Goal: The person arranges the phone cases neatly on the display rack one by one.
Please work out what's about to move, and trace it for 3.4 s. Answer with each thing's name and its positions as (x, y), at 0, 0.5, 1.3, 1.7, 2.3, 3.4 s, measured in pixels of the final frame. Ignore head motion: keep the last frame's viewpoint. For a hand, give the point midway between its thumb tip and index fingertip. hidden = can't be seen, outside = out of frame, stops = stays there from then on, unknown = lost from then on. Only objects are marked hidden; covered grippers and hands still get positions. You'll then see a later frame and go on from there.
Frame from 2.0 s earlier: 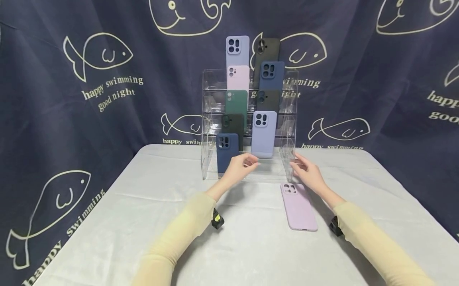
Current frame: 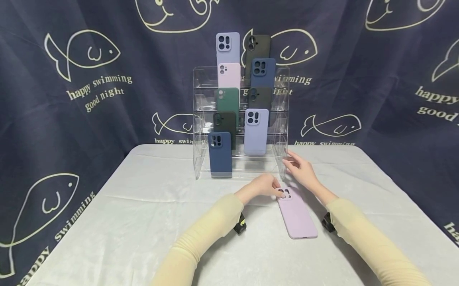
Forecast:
pink-lilac phone case with large camera cutout: (296, 212) (288, 214) (270, 187) (269, 168) (261, 147) (255, 153)
left hand: (286, 193) (281, 193) (270, 163) (266, 146) (257, 128) (252, 137)

